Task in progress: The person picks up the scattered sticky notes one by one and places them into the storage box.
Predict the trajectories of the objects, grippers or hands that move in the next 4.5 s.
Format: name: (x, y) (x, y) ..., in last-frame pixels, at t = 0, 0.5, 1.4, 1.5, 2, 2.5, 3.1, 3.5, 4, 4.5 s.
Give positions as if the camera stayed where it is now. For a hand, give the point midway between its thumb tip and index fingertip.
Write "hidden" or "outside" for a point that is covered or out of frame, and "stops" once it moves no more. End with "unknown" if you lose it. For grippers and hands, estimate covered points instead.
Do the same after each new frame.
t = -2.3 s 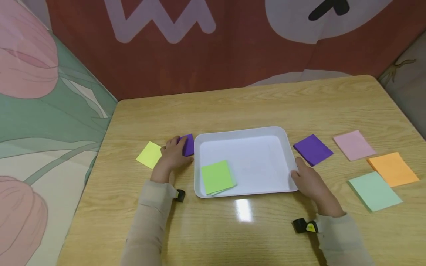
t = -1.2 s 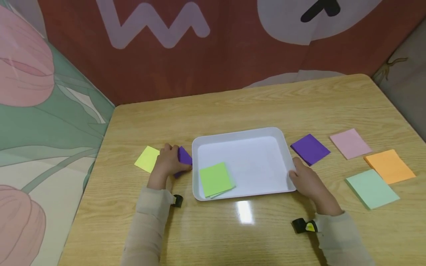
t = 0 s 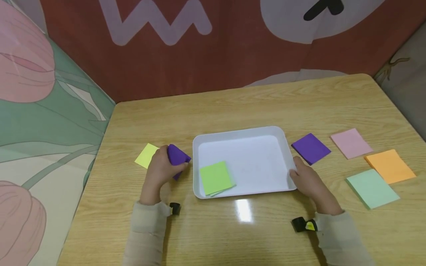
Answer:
purple sticky note pad: (176, 157) (184, 155) (206, 164) (208, 164) (211, 166) (212, 167) (214, 168) (215, 169) (216, 171) (216, 173)
left hand: (179, 156) (186, 154) (209, 164) (211, 165) (214, 166) (215, 167) (218, 167) (219, 168) (221, 171) (221, 173)

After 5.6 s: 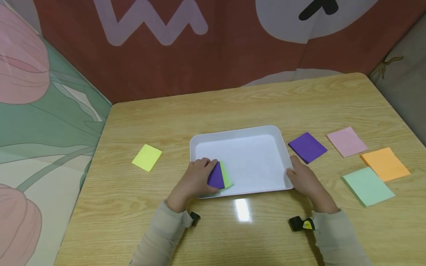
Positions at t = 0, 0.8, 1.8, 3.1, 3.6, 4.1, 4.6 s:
left hand: (221, 176) (217, 166) (183, 155) (158, 162) (152, 161) stops

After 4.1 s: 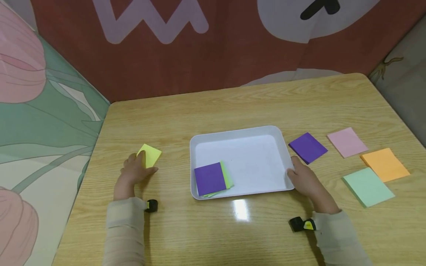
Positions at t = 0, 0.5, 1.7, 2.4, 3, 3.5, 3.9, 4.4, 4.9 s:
yellow sticky note pad: (149, 156) (152, 158) (163, 167) (163, 165) (175, 161) (179, 160) (184, 160) (192, 161) (200, 164)
left hand: (150, 159) (151, 160) (165, 167) (167, 163) (180, 159) (183, 158) (188, 158) (198, 159) (205, 162)

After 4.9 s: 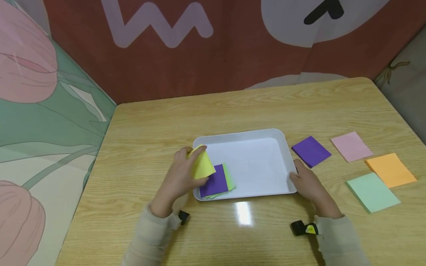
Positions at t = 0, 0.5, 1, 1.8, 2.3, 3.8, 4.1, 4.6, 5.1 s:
yellow sticky note pad: (202, 165) (210, 169) (216, 173) (218, 177) (218, 179) (215, 178) stops
left hand: (208, 163) (216, 169) (223, 174) (220, 177) (221, 181) (198, 161) stops
right hand: (294, 169) (293, 169) (293, 170) (293, 169) (293, 169) (293, 170) (292, 169) (295, 164) (313, 153)

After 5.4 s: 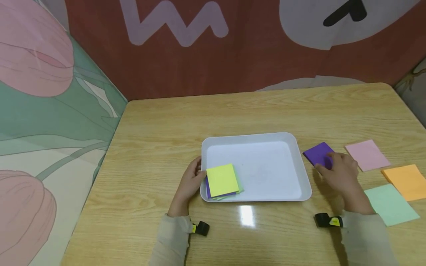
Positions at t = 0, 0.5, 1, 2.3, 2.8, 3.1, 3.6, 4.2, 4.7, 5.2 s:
purple sticky note pad: (322, 157) (321, 157) (321, 158) (328, 163) (333, 162) (334, 162) (333, 161) (323, 158) (311, 159) (293, 164)
right hand: (326, 159) (324, 157) (325, 160) (330, 164) (333, 158) (332, 161) (336, 157) (321, 155) (307, 160) (292, 163)

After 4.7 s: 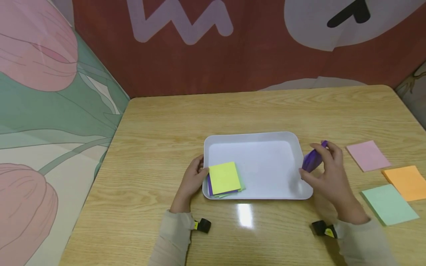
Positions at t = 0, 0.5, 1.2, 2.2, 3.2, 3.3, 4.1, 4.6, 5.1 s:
purple sticky note pad: (313, 158) (296, 163) (280, 176) (276, 179) stops
right hand: (309, 159) (294, 162) (278, 174) (275, 180) (278, 174) (280, 172) (304, 169) (318, 169) (344, 173)

